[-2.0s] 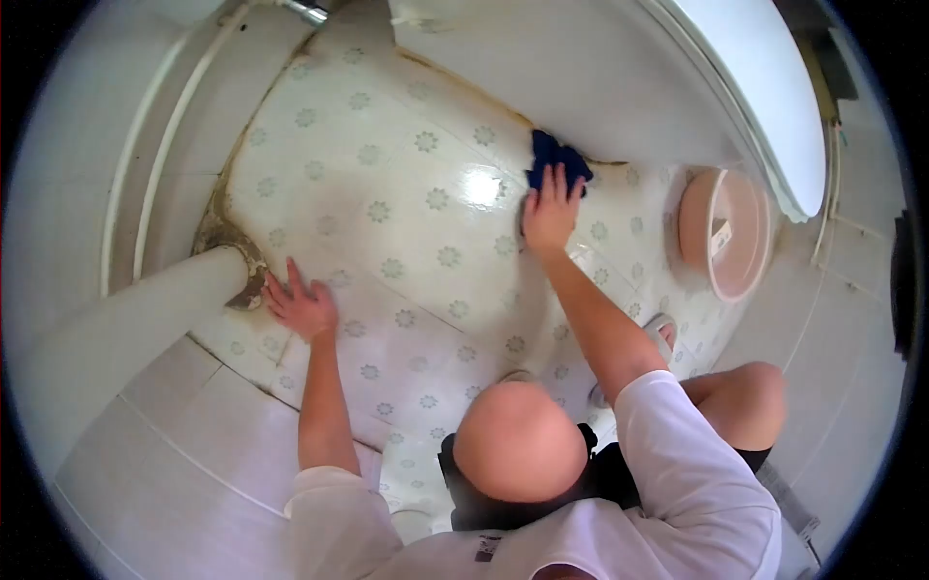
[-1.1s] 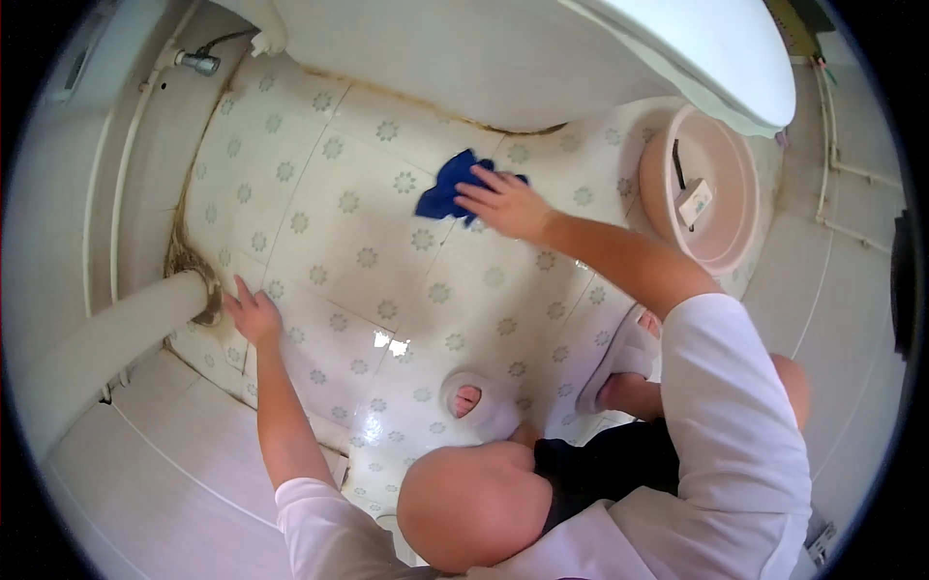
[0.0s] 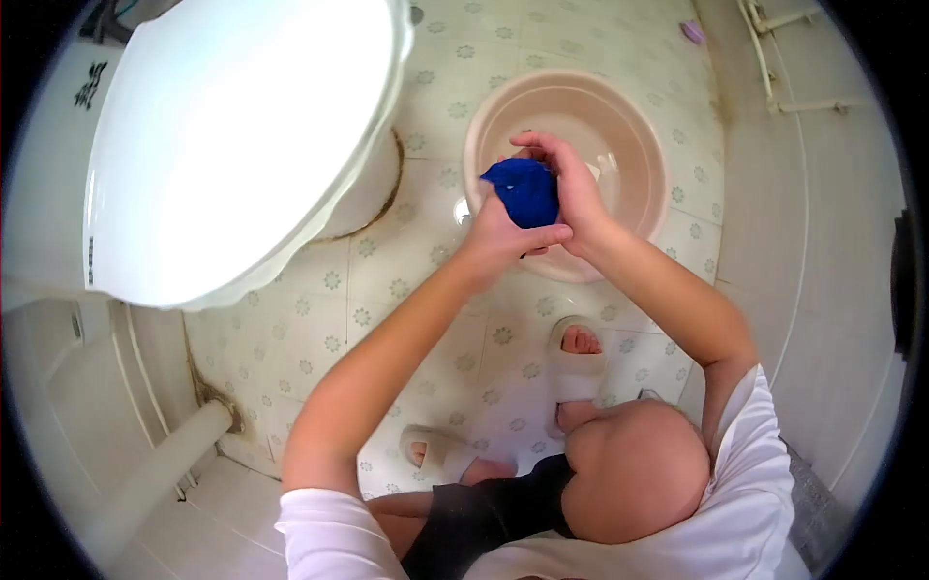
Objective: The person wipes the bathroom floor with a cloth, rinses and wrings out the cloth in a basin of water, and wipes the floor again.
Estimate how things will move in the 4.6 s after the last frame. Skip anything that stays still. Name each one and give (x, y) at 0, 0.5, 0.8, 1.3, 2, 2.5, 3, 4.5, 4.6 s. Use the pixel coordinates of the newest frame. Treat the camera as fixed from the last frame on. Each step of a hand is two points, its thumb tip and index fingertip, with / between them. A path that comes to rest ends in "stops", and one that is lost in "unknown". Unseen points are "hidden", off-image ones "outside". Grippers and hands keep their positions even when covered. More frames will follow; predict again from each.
blue cleaning cloth: (523, 193) (559, 199) (563, 220) (550, 181) (548, 158) (599, 182) (601, 202) (549, 184) (549, 180)
left hand: (564, 231)/(540, 181) (573, 209)/(574, 213) (588, 234)/(581, 230) (540, 188)/(530, 182) (561, 185)/(549, 188) (595, 182)/(612, 192) (597, 195)/(616, 218) (565, 208)/(550, 201) (570, 195)/(553, 185)
right hand: (541, 137)/(514, 141) (577, 198)/(565, 184) (569, 198)/(553, 183) (554, 189)/(554, 170) (578, 174)/(582, 124) (572, 172)/(632, 135) (597, 190)/(581, 161) (565, 186)/(562, 170) (567, 179)/(562, 162)

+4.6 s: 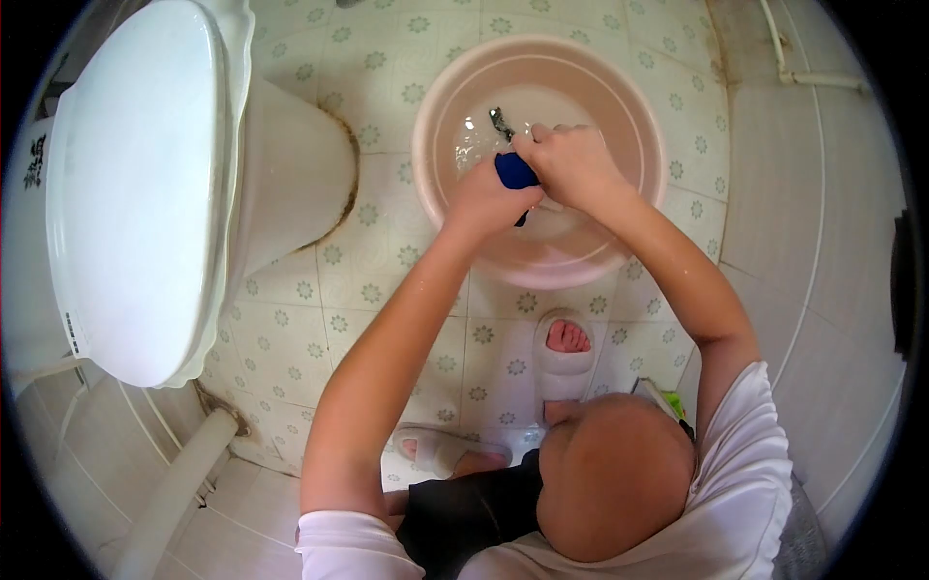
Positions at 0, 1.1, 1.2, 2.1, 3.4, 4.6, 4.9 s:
blue cleaning cloth: (517, 174) (542, 201) (548, 210) (531, 183) (523, 174) (570, 237) (551, 208)
left hand: (540, 194)/(522, 179) (536, 187)/(576, 223) (536, 191)/(576, 230) (520, 153)/(500, 195) (481, 147)/(546, 174) (506, 259)/(585, 270) (555, 246)/(537, 222)
right hand: (539, 169)/(531, 151) (553, 212)/(530, 144) (534, 194)/(530, 147) (533, 192)/(530, 178) (564, 162)/(551, 101) (548, 163)/(518, 218) (492, 133)/(516, 171)

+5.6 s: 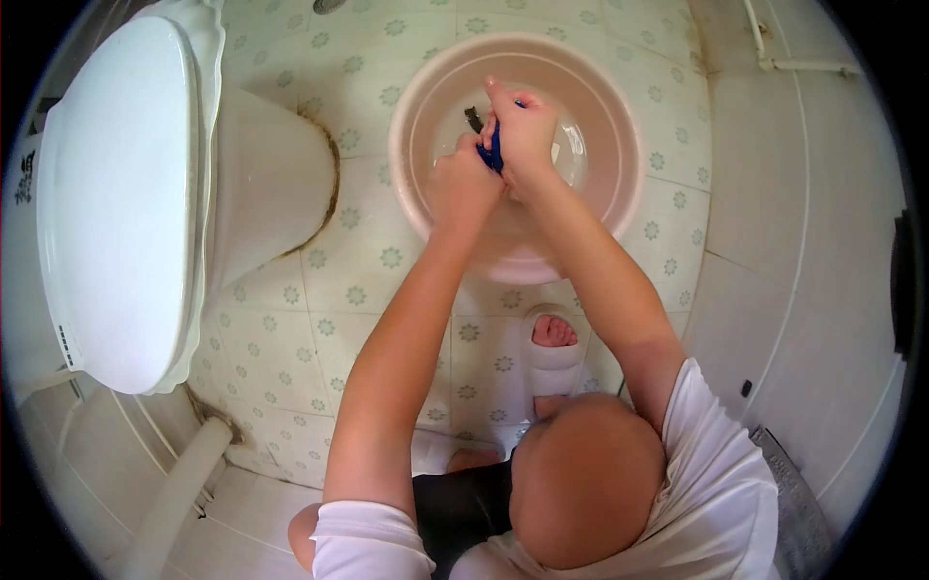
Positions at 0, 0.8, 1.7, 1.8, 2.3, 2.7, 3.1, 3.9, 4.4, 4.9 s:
blue cleaning cloth: (493, 152) (500, 178) (531, 228) (531, 219) (505, 187) (495, 176) (494, 175) (508, 175) (541, 237) (506, 201)
left hand: (496, 162)/(481, 151) (522, 207)/(490, 185) (537, 252)/(552, 260) (549, 244)/(544, 244) (523, 203)/(497, 193) (500, 181)/(483, 177) (497, 181)/(481, 174) (517, 203)/(499, 196) (526, 317)/(547, 303) (519, 221)/(500, 210)
right hand: (490, 77)/(492, 108) (475, 104)/(490, 135) (510, 124)/(504, 177) (494, 117)/(509, 166) (482, 104)/(493, 142) (489, 93)/(493, 131) (496, 92)/(496, 129) (501, 90)/(491, 124) (562, 175)/(474, 209) (479, 119)/(450, 126)

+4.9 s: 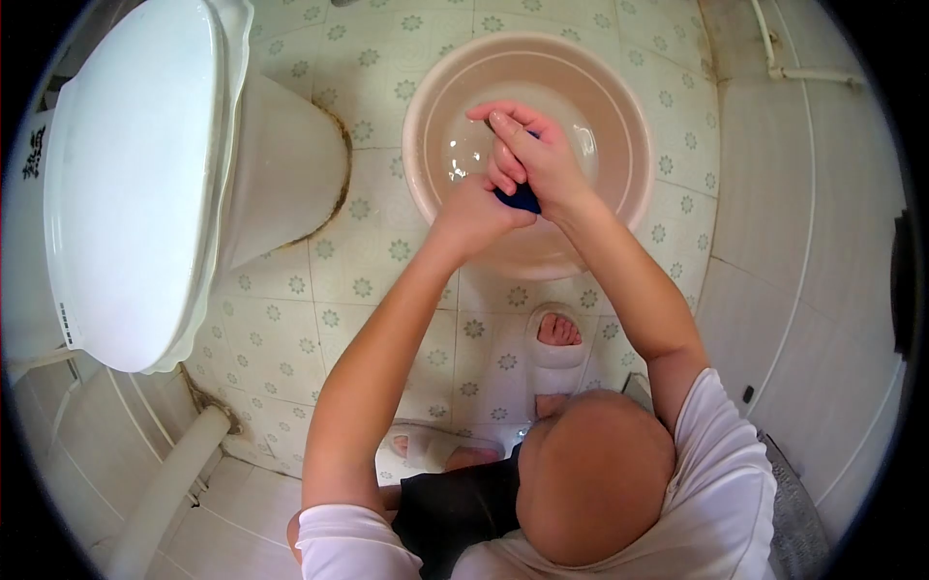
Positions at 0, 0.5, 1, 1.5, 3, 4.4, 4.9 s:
blue cleaning cloth: (520, 194) (513, 179) (469, 183) (335, 307) (243, 396) (241, 352) (205, 354)
left hand: (531, 215)/(513, 204) (512, 181)/(494, 178) (477, 217)/(447, 185) (323, 319)/(332, 291) (246, 412)/(236, 400) (255, 396)/(236, 392) (255, 398)/(236, 392)
right hand: (497, 112)/(468, 117) (514, 99)/(495, 91) (500, 109)/(498, 89) (382, 300)/(356, 289) (239, 380)/(246, 376) (254, 362)/(235, 351) (212, 360)/(195, 353)

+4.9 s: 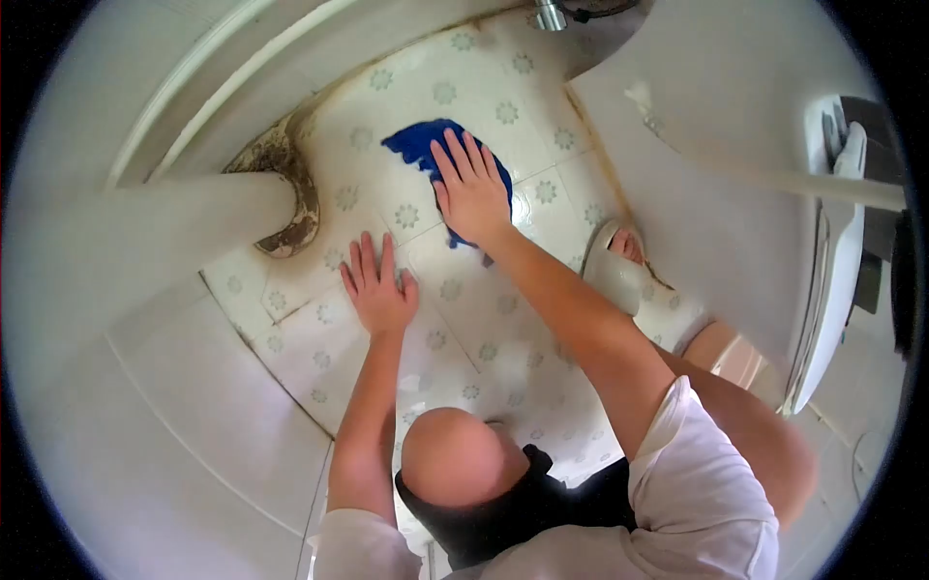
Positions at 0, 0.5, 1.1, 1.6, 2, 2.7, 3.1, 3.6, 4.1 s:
blue cleaning cloth: (450, 167) (565, 52) (610, 34) (626, 40) (629, 43) (609, 42) (467, 65) (440, 95) (524, 56)
right hand: (440, 181)/(436, 142) (503, 36)/(543, 27) (561, 23)/(582, 21) (583, 34)/(602, 33) (573, 36)/(591, 34) (538, 38)/(558, 25) (427, 97)/(453, 49) (442, 109)/(443, 89) (536, 12)/(564, 26)

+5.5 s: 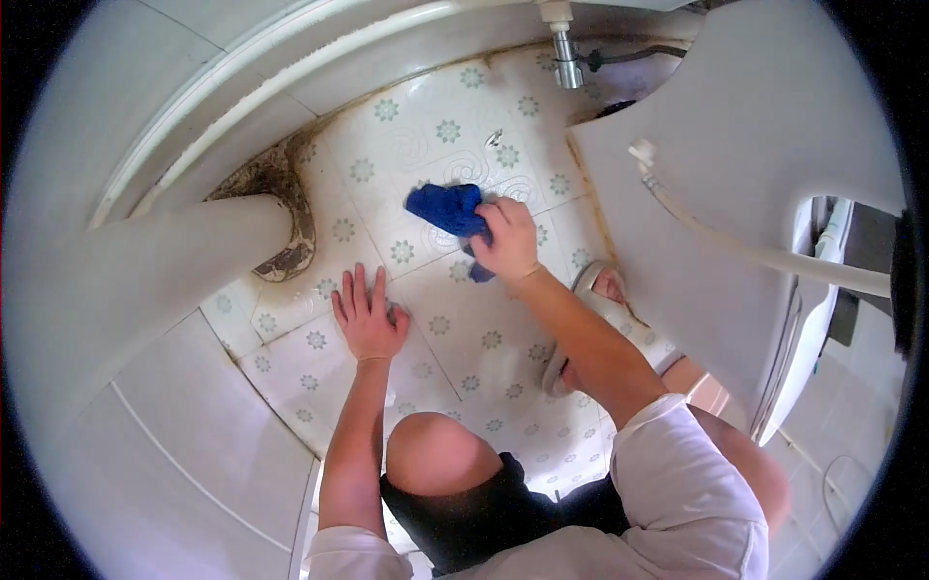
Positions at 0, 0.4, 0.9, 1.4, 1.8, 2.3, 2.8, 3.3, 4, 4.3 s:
blue cleaning cloth: (454, 215) (549, 114) (508, 93) (475, 125) (475, 125) (475, 125) (475, 125) (475, 125) (470, 109) (481, 109)
small metal hair clip: (495, 139) (495, 139) (495, 139) (468, 176) (452, 193) (585, 389) (696, 414) hidden hidden hidden
right hand: (476, 234)/(477, 210) (581, 109)/(592, 96) (516, 104)/(522, 80) (486, 182)/(475, 165) (459, 205)/(459, 196) (604, 412)/(590, 408) (700, 422)/(696, 421) (611, 404)/(613, 382) (465, 177)/(453, 130) (458, 141)/(475, 96)

